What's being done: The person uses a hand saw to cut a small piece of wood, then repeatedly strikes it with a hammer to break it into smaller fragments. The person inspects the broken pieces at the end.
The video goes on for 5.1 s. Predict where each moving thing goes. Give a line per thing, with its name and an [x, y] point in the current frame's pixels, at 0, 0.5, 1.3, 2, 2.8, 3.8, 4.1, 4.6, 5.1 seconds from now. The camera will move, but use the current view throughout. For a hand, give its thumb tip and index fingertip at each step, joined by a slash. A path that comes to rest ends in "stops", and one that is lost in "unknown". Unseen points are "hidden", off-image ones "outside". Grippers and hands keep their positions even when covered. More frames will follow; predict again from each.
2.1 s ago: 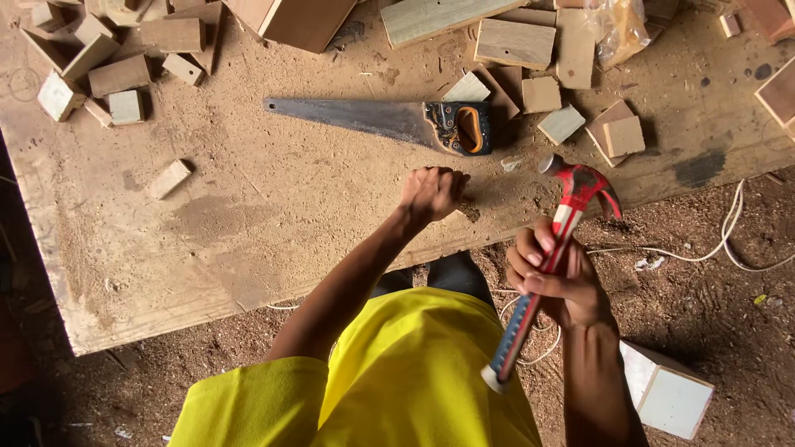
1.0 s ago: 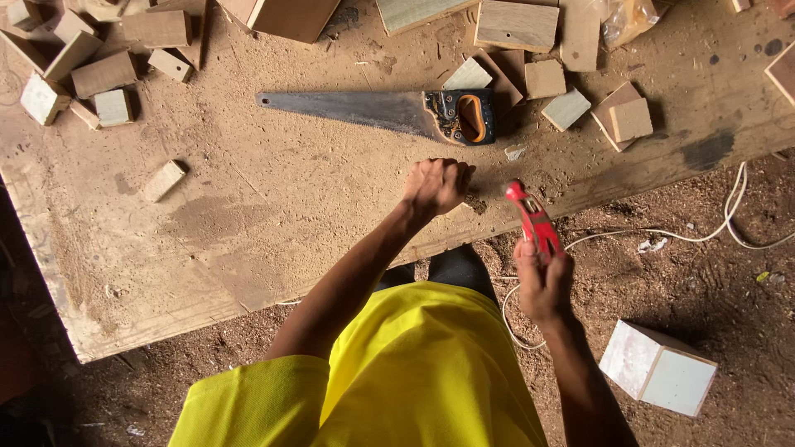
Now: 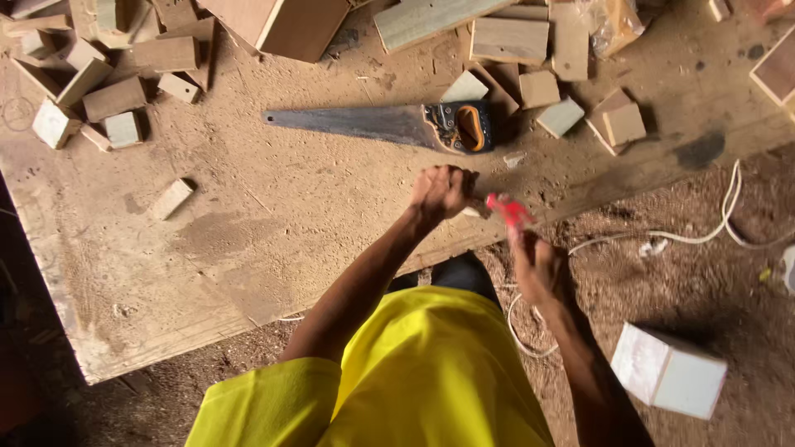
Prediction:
red claw hammer: [518, 232] [554, 244] [512, 266] [513, 234] [526, 208] [508, 209] [507, 208] [517, 204] [506, 194]
small pale notched wooden board: [465, 202] [463, 197] [439, 218] [455, 203] [471, 201] [471, 192] stops
left hand: [468, 175]/[454, 185] [470, 173]/[455, 181] [439, 189]/[403, 172] [454, 212]/[444, 203] [468, 211]/[465, 198] [469, 204]/[460, 197] [468, 201]/[457, 197] [471, 200]/[462, 189] [470, 200]/[466, 183]
right hand: [519, 236]/[514, 263] [545, 251]/[535, 263] [513, 262]/[513, 289] [510, 220]/[505, 233] [524, 192]/[514, 199] [509, 198]/[504, 216] [509, 203]/[501, 213] [513, 184]/[508, 189] [500, 181]/[502, 194]

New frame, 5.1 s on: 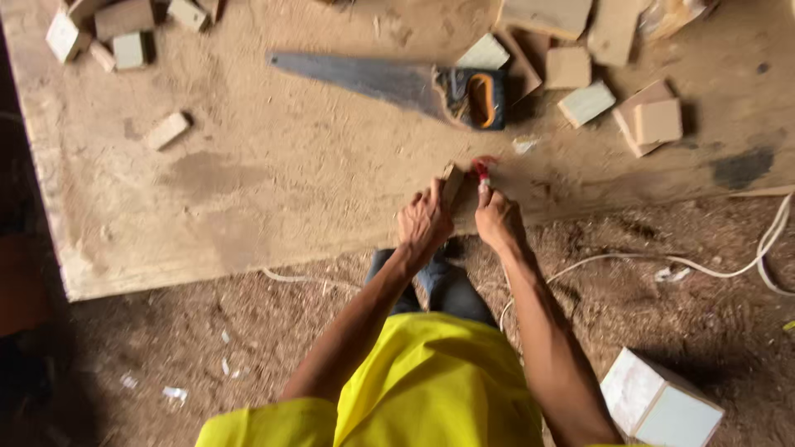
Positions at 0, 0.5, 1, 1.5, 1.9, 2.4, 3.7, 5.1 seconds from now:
red claw hammer: [487, 199] [487, 202] [530, 256] [500, 275] [513, 265] [527, 252] [509, 254] [517, 247]
small pale notched wooden board: [447, 191] [450, 192] [437, 200] [447, 213] [452, 214] [453, 211] [457, 219] [454, 212]
left hand: [444, 199]/[442, 180] [444, 202]/[442, 186] [430, 237]/[445, 214] [448, 254]/[475, 203] [453, 241]/[462, 214] [453, 226]/[461, 213] [468, 220]/[476, 209] [451, 226]/[467, 212]
right hand: [482, 183]/[485, 198] [483, 195]/[486, 209] [532, 235]/[520, 256] [501, 265]/[493, 284] [516, 257]/[505, 270] [527, 249]/[524, 240] [506, 253]/[506, 258] [515, 242]/[515, 238]

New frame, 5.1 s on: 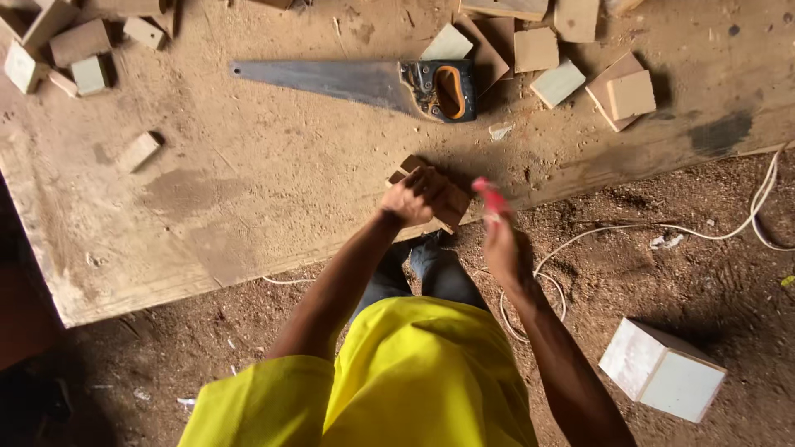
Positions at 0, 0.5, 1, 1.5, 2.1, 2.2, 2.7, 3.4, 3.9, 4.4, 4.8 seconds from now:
red claw hammer: [496, 221] [499, 208] [498, 215] [515, 214] [508, 211] [492, 225] [512, 204] [500, 218] [521, 206] [503, 228] [525, 209]
right hand: [492, 217]/[493, 212] [493, 210]/[497, 212] [492, 224]/[495, 232] [501, 215]/[502, 215] [494, 212]/[496, 219] [485, 223]/[492, 229] [502, 209]/[505, 201] [494, 223]/[501, 231] [510, 206]/[507, 212] [498, 221]/[500, 235] [514, 208]/[511, 216]

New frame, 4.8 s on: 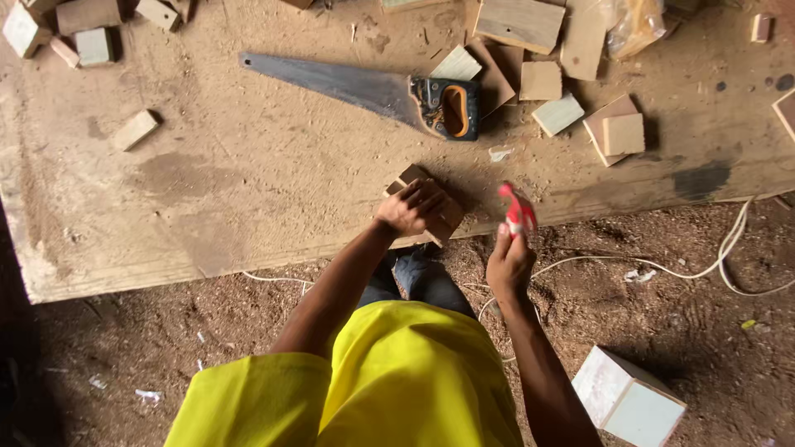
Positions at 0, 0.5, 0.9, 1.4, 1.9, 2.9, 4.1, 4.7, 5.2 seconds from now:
red claw hammer: [514, 228] [527, 254] [509, 253] [514, 241] [487, 239] [485, 214] [474, 215] [494, 209] [487, 239]
small pale notched wooden board: [427, 205] [423, 176] [428, 196] [421, 181] [400, 190] [411, 189] [416, 193] [421, 190] [424, 193]
left hand: [428, 218]/[445, 202] [444, 229]/[431, 172] [422, 208]/[395, 164] [400, 194]/[386, 159] [397, 200]/[393, 187] [403, 194]/[396, 195] [406, 194]/[397, 197] [411, 189]/[399, 203] [413, 189]/[402, 201]
right hand: [505, 227]/[500, 234] [522, 240]/[517, 259] [502, 239]/[500, 258] [503, 229]/[503, 248] [475, 224]/[481, 233] [468, 207]/[473, 212] [463, 215]/[470, 217] [471, 209]/[476, 212] [472, 233]/[479, 240]

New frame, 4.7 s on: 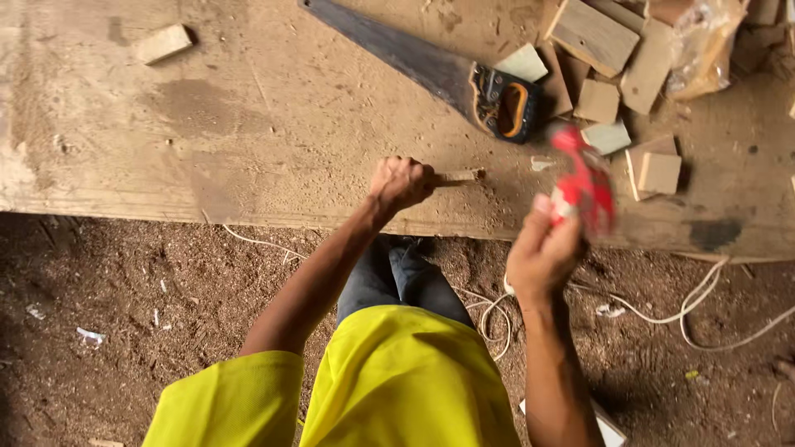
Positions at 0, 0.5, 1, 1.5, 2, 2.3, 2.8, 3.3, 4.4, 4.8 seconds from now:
red claw hammer: [562, 207] [505, 238] [500, 212] [499, 200] [514, 209] [510, 210] [509, 213] [516, 186] [533, 252] [518, 254]
left hand: [434, 174]/[417, 186] [437, 175]/[421, 184] [440, 174]/[420, 187] [440, 167]/[425, 177] [434, 168]/[414, 180] [438, 163]/[419, 172] [434, 163]/[425, 174] [432, 165]/[425, 170] [435, 182]/[452, 170] [409, 179]/[445, 161]
right hand: [538, 203]/[538, 207] [493, 230]/[495, 238] [505, 207]/[505, 207] [493, 205]/[496, 207] [501, 201]/[505, 206] [499, 198]/[502, 204] [500, 204]/[503, 212] [506, 189]/[508, 193] [520, 239]/[521, 255] [504, 242]/[507, 258]

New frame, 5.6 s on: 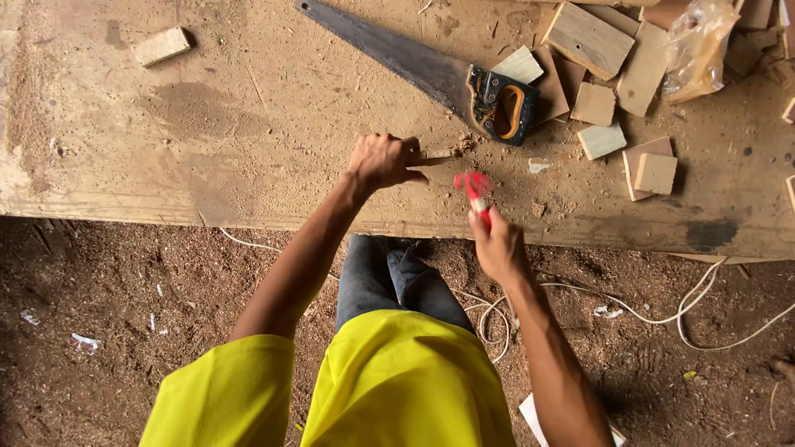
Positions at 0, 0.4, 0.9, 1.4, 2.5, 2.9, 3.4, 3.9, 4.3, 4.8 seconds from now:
red claw hammer: [482, 212] [485, 185] [494, 179] [525, 182] [514, 167] [532, 180] [482, 180] [502, 159] [491, 155] [492, 207]
small pale notched wooden board: [420, 158] [421, 153] [420, 161] [423, 162] [419, 156] [425, 155] [425, 154] [420, 149] [412, 148] [428, 181]
left hand: [426, 178]/[410, 160] [425, 164]/[421, 154] [426, 162]/[419, 159] [424, 172]/[416, 161] [424, 168]/[418, 155] [428, 161]/[414, 159] [427, 164]/[419, 145] [425, 165]/[420, 152] [425, 160]/[422, 149] [426, 208]/[424, 171]
right hand: [476, 214]/[479, 229] [482, 191]/[483, 195] [476, 171]/[482, 172] [496, 173]/[497, 165] [493, 171]/[495, 175] [494, 163]/[496, 164] [477, 182]/[483, 183] [488, 169]/[491, 170] [483, 167]/[487, 167] [483, 210]/[490, 214]

